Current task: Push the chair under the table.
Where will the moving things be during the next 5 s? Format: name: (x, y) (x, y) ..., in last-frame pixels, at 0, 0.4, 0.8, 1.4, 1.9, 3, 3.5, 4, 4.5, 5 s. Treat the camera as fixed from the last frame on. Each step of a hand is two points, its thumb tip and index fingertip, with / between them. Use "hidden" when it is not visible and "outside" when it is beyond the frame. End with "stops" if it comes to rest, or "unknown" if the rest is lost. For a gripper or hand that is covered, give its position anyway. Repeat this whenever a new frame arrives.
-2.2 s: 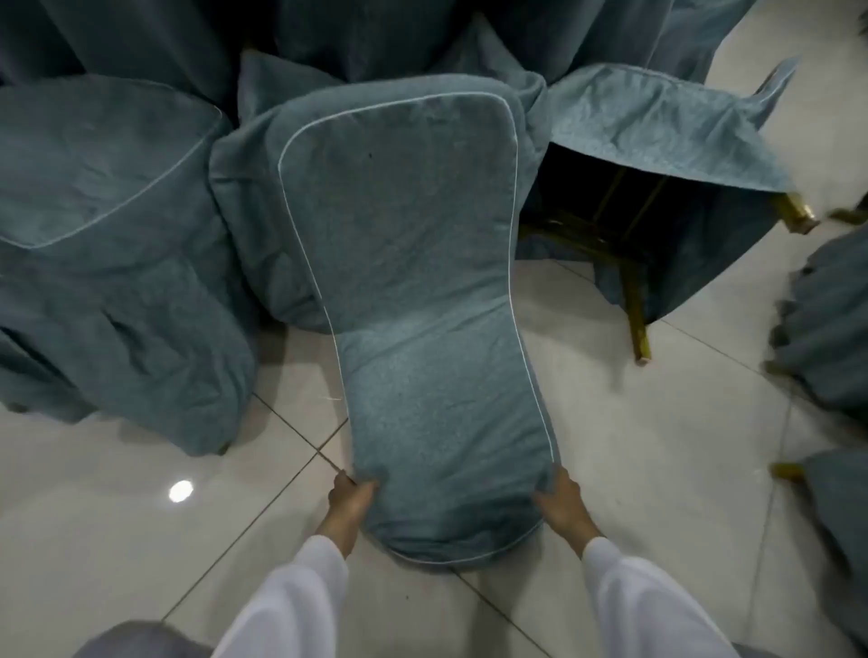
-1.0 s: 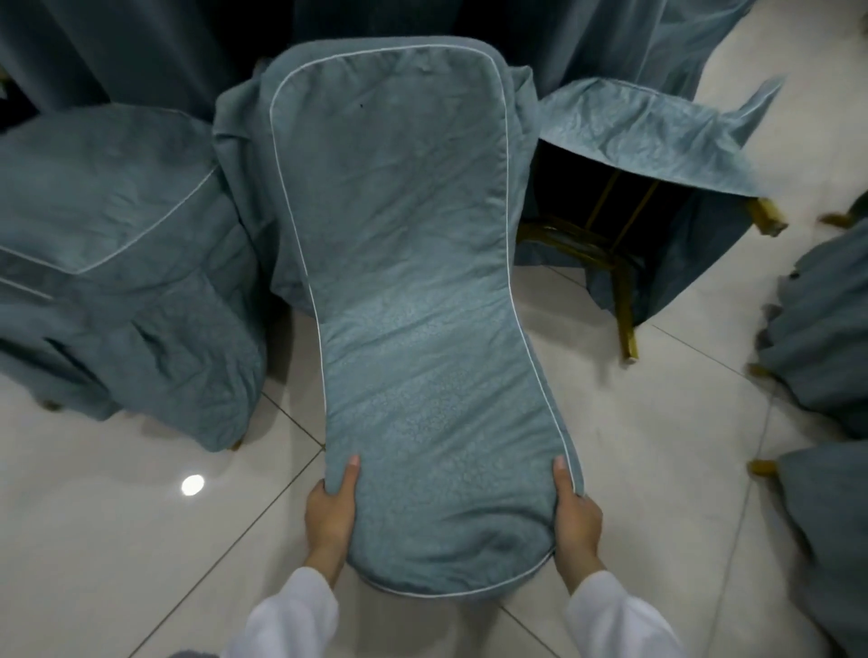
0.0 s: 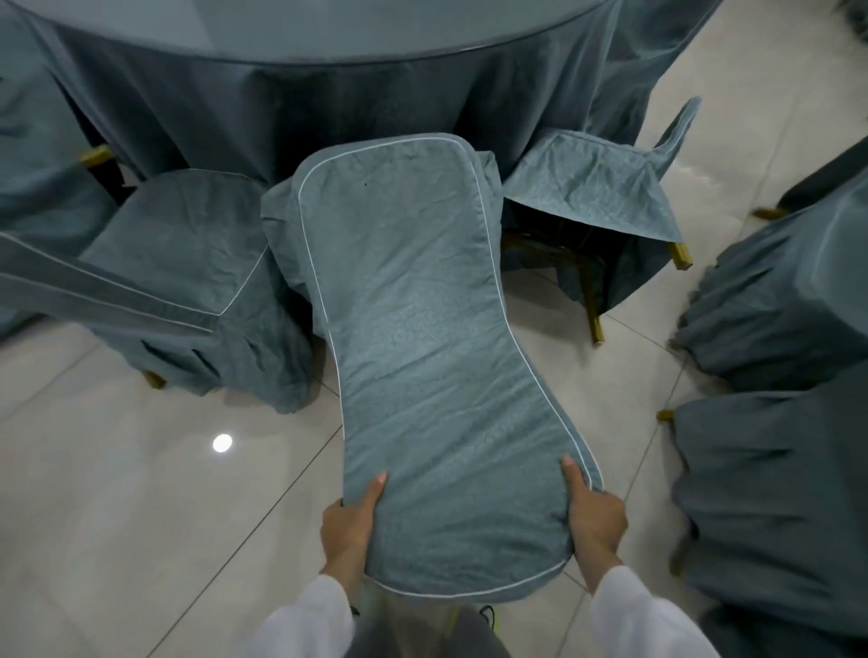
banquet chair with teal cover: (423, 346) (430, 374) (428, 392) (434, 396) (424, 360) (416, 279) (430, 247) stops
left hand: (388, 474)/(371, 497) (395, 522)/(375, 549) (396, 575)/(368, 605) (366, 580)/(334, 605) (277, 516)/(281, 518) (248, 177)/(260, 176) (301, 129)/(293, 147) outside outside outside
right hand: (563, 458)/(571, 496) (599, 497)/(612, 540) (620, 557)/(637, 600) (635, 560)/(656, 599) (626, 465)/(636, 477) (584, 162)/(585, 182) (598, 144)/(603, 180) (700, 42)/(688, 65) (813, 26)/(799, 41) outside

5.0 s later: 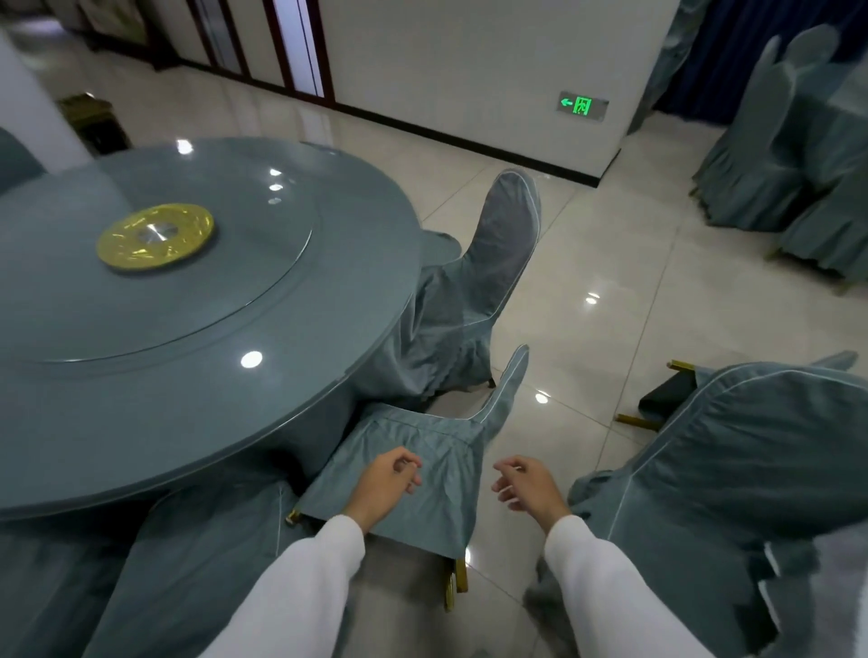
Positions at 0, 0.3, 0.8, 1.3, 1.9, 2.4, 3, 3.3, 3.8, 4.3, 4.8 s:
banquet chair with teal cover: (420, 482) (420, 482) (420, 482) (420, 482) (420, 482) (420, 482) (420, 482) (420, 482) (420, 482) (421, 482) (441, 464)
left hand: (409, 467)/(419, 470) (420, 432)/(431, 431) (447, 362)/(455, 362) (488, 295)/(494, 296) (465, 246)/(468, 248) (466, 251)/(469, 250) (530, 289)/(527, 285) (546, 311)/(541, 311) (546, 345)/(542, 349) (526, 361)/(527, 367) (528, 344)/(526, 361)
right hand: (502, 466)/(496, 473) (496, 424)/(493, 432) (512, 346)/(508, 352) (537, 277)/(533, 283) (494, 234)/(492, 239) (483, 239)/(484, 243) (526, 270)/(526, 275) (539, 287)/(536, 292) (538, 319)/(525, 324) (532, 360)/(514, 363) (541, 343)/(534, 346)

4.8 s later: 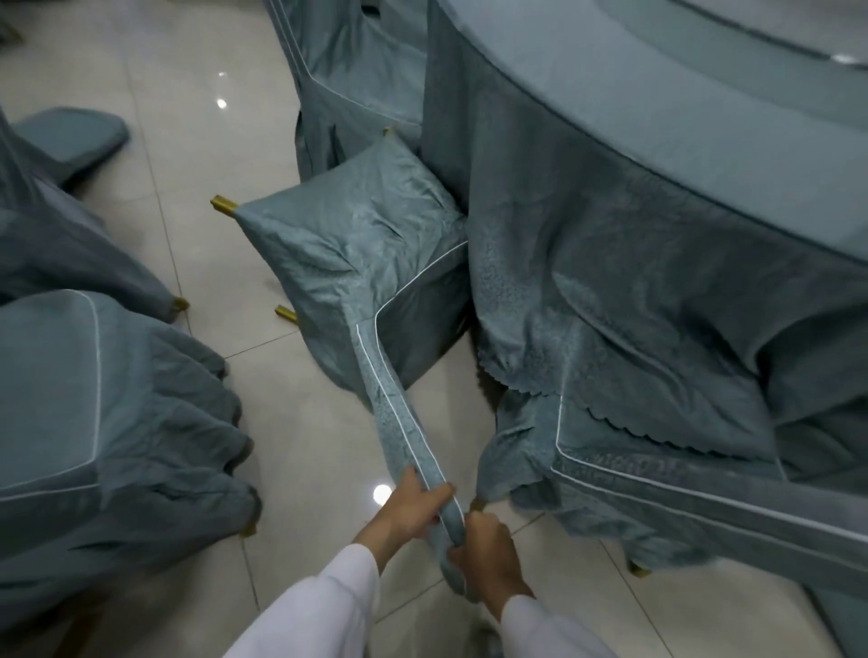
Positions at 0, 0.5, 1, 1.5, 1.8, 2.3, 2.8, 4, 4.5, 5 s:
banquet chair with teal cover: (364, 271) (358, 303) (347, 301) (324, 280) (317, 266) (293, 233) (281, 209) (374, 240) (369, 221) (383, 246)
left hand: (452, 484)/(427, 469) (475, 547)/(428, 510) (375, 405)/(315, 405) (130, 189)/(76, 215) (91, 160)/(89, 179) outside outside outside/(163, 1) outside outside
right hand: (453, 550)/(458, 536) (462, 598)/(473, 572) outside/(436, 553) (338, 629)/(371, 574) (237, 524)/(306, 495) outside/(132, 151) (104, 148)/(120, 75) (200, 60)/(220, 38) (144, 28)/(212, 26) outside

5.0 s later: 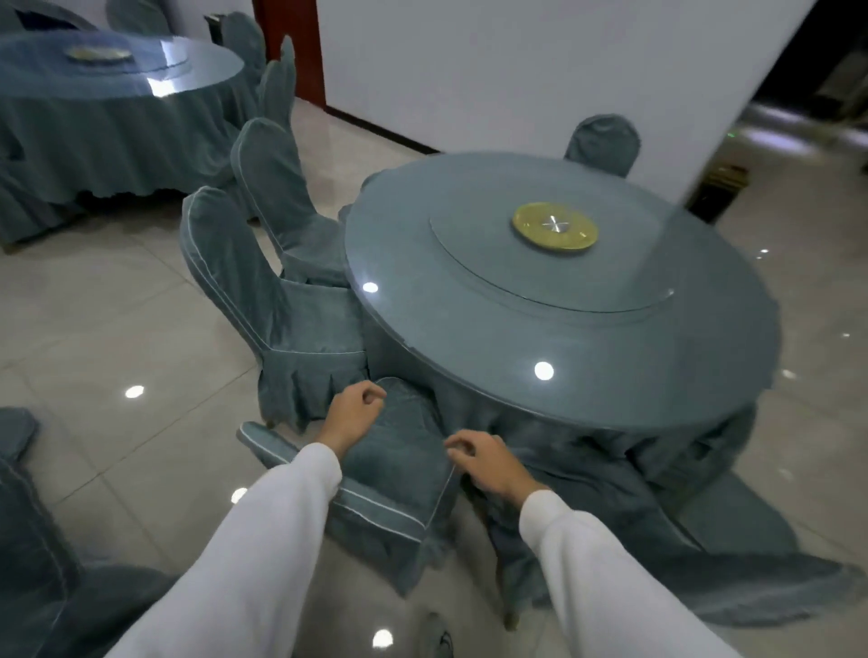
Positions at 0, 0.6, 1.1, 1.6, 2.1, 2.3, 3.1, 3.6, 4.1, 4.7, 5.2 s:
banquet chair with teal cover: (716, 488) (716, 488) (716, 488) (716, 488) (716, 488) (716, 488) (716, 488) (716, 488) (716, 488) (716, 488) (696, 480)
left hand: (377, 407)/(385, 402) (662, 468)/(679, 474) outside outside outside outside outside outside outside (778, 571)/(759, 580) (767, 579)/(744, 592)
right hand: (449, 454)/(444, 451) (773, 523)/(755, 520) outside outside outside outside outside outside outside (796, 522)/(781, 505) (777, 531)/(770, 503)

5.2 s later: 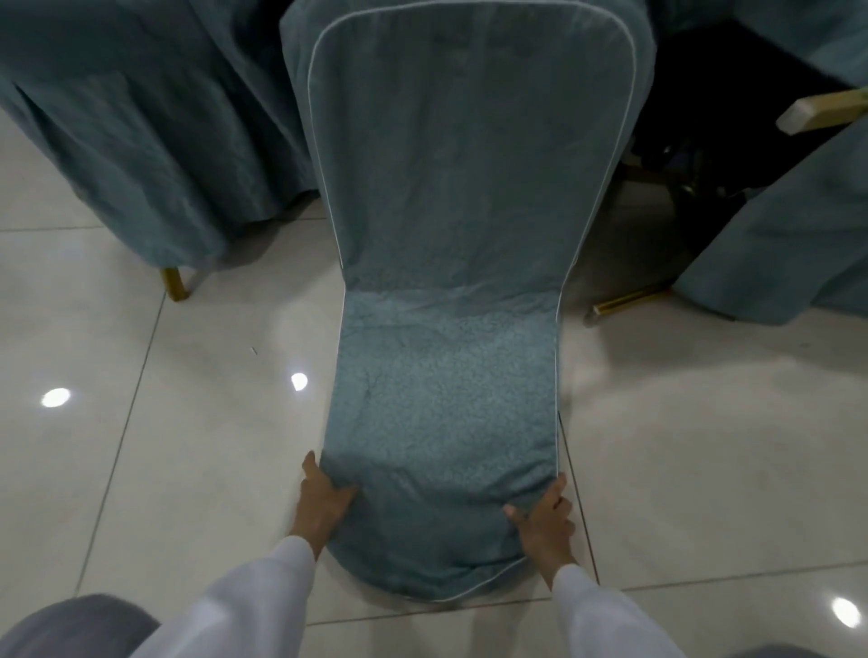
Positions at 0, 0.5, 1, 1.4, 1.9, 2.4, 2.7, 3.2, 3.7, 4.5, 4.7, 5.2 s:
banquet chair with teal cover: (454, 296) (453, 294) (459, 275) (457, 267) (450, 319) (452, 277) (453, 222) (448, 160) (455, 132) (433, 182) stops
left hand: (362, 491)/(313, 460) (363, 472)/(340, 489) (305, 468)/(273, 519) (87, 497)/(63, 597) unknown
right hand: (507, 505)/(568, 480) (513, 487)/(533, 489) (605, 487)/(602, 525) (837, 555)/outside unknown

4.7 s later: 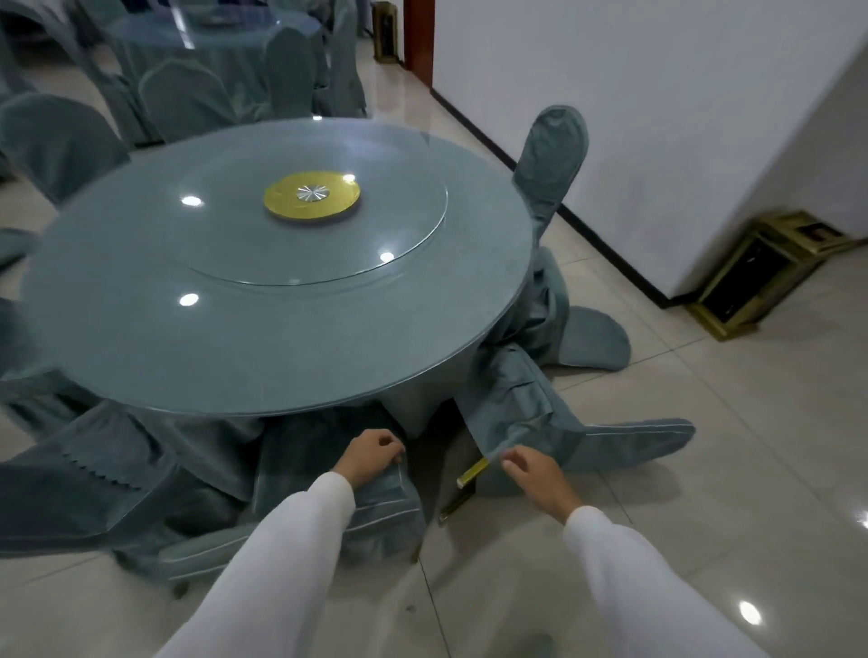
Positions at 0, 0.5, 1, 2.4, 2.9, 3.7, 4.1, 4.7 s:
banquet chair with teal cover: (529, 418) (529, 418) (529, 418) (529, 418) (522, 410) (538, 398) (584, 382) (627, 376)
left hand: (398, 447)/(404, 454) (581, 407)/(586, 413) (625, 346)/(632, 351) (682, 372)/(680, 372) (656, 416)/(647, 409) (672, 390)/(659, 381) (721, 360)/(702, 347) (753, 342)/(746, 342)
right hand: (505, 465)/(501, 464) (677, 421)/(664, 420) (710, 359)/(701, 360) (728, 387)/(718, 385) (690, 435)/(674, 424) (694, 390)/(689, 391) (733, 350)/(733, 349) (779, 341)/(781, 329)

